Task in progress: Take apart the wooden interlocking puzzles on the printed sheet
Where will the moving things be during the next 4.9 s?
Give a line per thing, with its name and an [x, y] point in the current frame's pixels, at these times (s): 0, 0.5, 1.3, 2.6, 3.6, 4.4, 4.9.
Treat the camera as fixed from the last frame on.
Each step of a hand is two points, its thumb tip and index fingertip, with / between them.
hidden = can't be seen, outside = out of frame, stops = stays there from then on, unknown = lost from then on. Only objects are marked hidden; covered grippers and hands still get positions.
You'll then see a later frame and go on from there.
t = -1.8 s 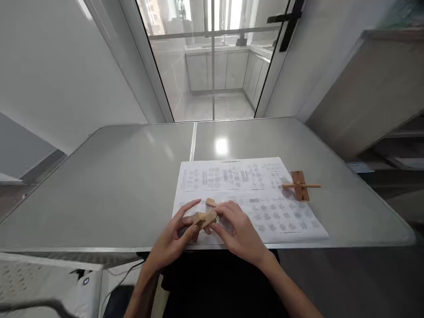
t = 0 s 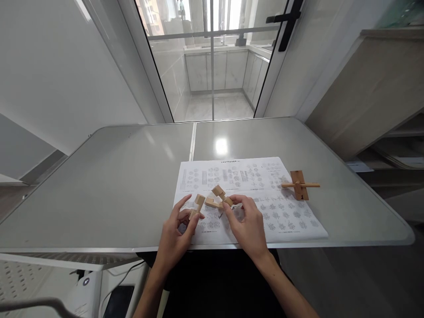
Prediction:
light wooden burr puzzle: [218, 198] [218, 199] [215, 207] [206, 201] [188, 172] stops
flat wooden piece with T-shaped slot: [299, 185] [299, 185] [299, 185] [299, 185] [299, 185] [293, 179] [243, 201]
flat slotted wooden piece: [301, 185] [301, 185] [301, 185] [301, 185] [301, 185] [293, 178] [246, 204]
flat notched wooden piece: hidden hidden hidden hidden hidden [285, 176] [249, 197]
left hand: [198, 214]/[191, 196] [199, 211]/[196, 203] [209, 221]/[206, 204] [214, 208]/[206, 191] [196, 187]/[182, 170] [206, 210]/[206, 206] [206, 212]/[207, 208]
right hand: [226, 203]/[228, 203] [224, 204]/[228, 205] [226, 206]/[229, 209] [223, 207]/[221, 212] [250, 198]/[248, 198] [294, 187]/[293, 183] [250, 205]/[264, 217]

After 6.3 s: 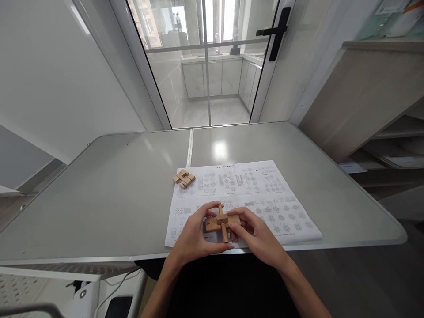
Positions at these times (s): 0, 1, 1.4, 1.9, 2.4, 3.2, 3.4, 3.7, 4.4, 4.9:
flat wooden piece with T-shaped slot: [223, 223] [224, 224] [223, 227] [222, 226] [219, 222] [231, 219] [238, 206] [229, 204] [224, 210] [223, 210]
flat slotted wooden piece: [223, 224] [222, 225] [221, 225] [220, 223] [220, 220] [220, 216] [217, 216] [214, 213] stops
flat notched wooden piece: [223, 220] [220, 221] [219, 224] [218, 221] [223, 221] [216, 221] [219, 217] [215, 214] [214, 215] [213, 216]
left hand: [233, 249]/[221, 205] [231, 254]/[221, 205] [231, 251]/[219, 204] [230, 247]/[218, 201] [226, 238]/[216, 200] [225, 236]/[215, 199] [225, 232]/[211, 197] [222, 227]/[206, 195] stops
right hand: [230, 221]/[227, 217] [225, 228]/[226, 234] [227, 231]/[225, 239] [225, 231]/[222, 237] [234, 214]/[226, 217] [246, 208]/[236, 215] [251, 202]/[242, 205] [240, 207]/[235, 206] [234, 210]/[232, 204] [235, 210]/[234, 208]

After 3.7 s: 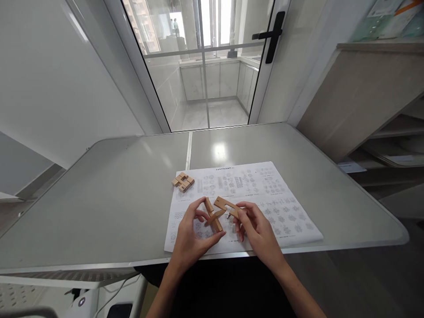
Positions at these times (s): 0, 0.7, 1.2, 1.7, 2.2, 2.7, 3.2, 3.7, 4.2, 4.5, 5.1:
flat slotted wooden piece: [213, 216] [213, 216] [212, 217] [215, 222] [217, 225] [215, 223] [215, 224] [215, 224] [215, 223] [216, 223] [215, 218]
flat notched wooden piece: [215, 217] [213, 219] [212, 220] [216, 224] [218, 227] [220, 232] stops
left hand: [222, 231]/[205, 199] [222, 230]/[205, 199] [220, 231]/[204, 199] [222, 238]/[211, 204] [224, 243]/[212, 205] [224, 241]/[211, 206] [222, 239]/[214, 206] [223, 241]/[215, 207] [223, 242]/[216, 207] [223, 242]/[217, 208] [223, 241]/[220, 213]
right hand: [240, 210]/[235, 208] [234, 213]/[232, 206] [235, 213]/[233, 210] [227, 223]/[219, 221] [226, 226]/[218, 231] [227, 232]/[219, 236] [225, 233]/[216, 237] [225, 235]/[214, 239] [225, 236]/[214, 240] [226, 237]/[216, 241] [225, 235]/[218, 236]

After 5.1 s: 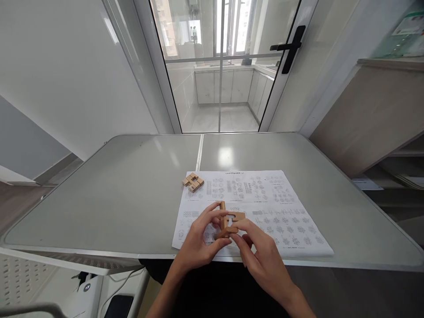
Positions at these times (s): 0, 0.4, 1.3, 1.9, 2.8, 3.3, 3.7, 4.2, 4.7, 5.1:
flat slotted wooden piece: [224, 219] [221, 217] [235, 236] [239, 239] [257, 252] [267, 260] [271, 274] [275, 263] [270, 247] [265, 243]
flat notched wooden piece: [227, 231] [220, 227] [224, 229] [226, 234] [239, 244] [244, 253] [246, 262] [248, 255] [246, 242] [243, 240]
left hand: [231, 242]/[229, 214] [226, 238]/[225, 214] [219, 223]/[224, 219] [219, 225]/[218, 230] [225, 229]/[225, 238] [230, 237]/[227, 248] [229, 244]/[226, 257] [234, 239]/[230, 251] [236, 229]/[233, 242] [231, 230]/[229, 246]
right hand: [235, 236]/[227, 236] [223, 239]/[214, 227] [238, 230]/[224, 225] [242, 232]/[230, 227] [259, 247]/[243, 234] [269, 258]/[255, 250] [276, 273]/[256, 278] [275, 262]/[256, 256] [271, 236]/[253, 232] [266, 233]/[247, 232]

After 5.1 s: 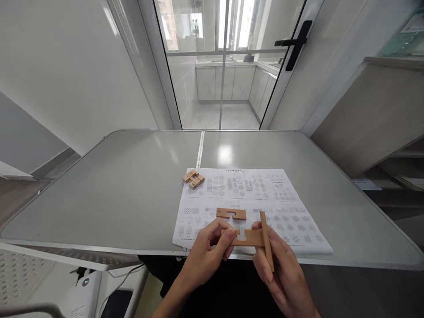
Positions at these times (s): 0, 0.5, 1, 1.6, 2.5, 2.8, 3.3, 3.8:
flat wooden piece with T-shaped slot: [231, 214] [231, 214] [231, 214] [229, 211] [234, 212] [230, 210] [209, 207] [198, 202]
flat slotted wooden piece: [267, 241] [270, 246] [249, 207] [235, 203] [238, 206] [233, 204] [203, 197] [192, 193]
flat notched wooden piece: [245, 238] [242, 240] [225, 223] [231, 222] [234, 224] [223, 221] [206, 216] [194, 212]
left hand: [233, 227]/[230, 243] [229, 229]/[226, 241] [219, 217]/[217, 229] [221, 216]/[215, 218] [241, 223]/[238, 204] [253, 230]/[246, 203] [214, 211]/[211, 195] [202, 206]/[198, 192]
right hand: [269, 231]/[248, 230] [271, 234]/[250, 234] [253, 207]/[253, 220] [240, 201]/[237, 205] [257, 217]/[250, 208] [257, 218]/[250, 209] [257, 218]/[250, 211] [258, 218]/[250, 213]

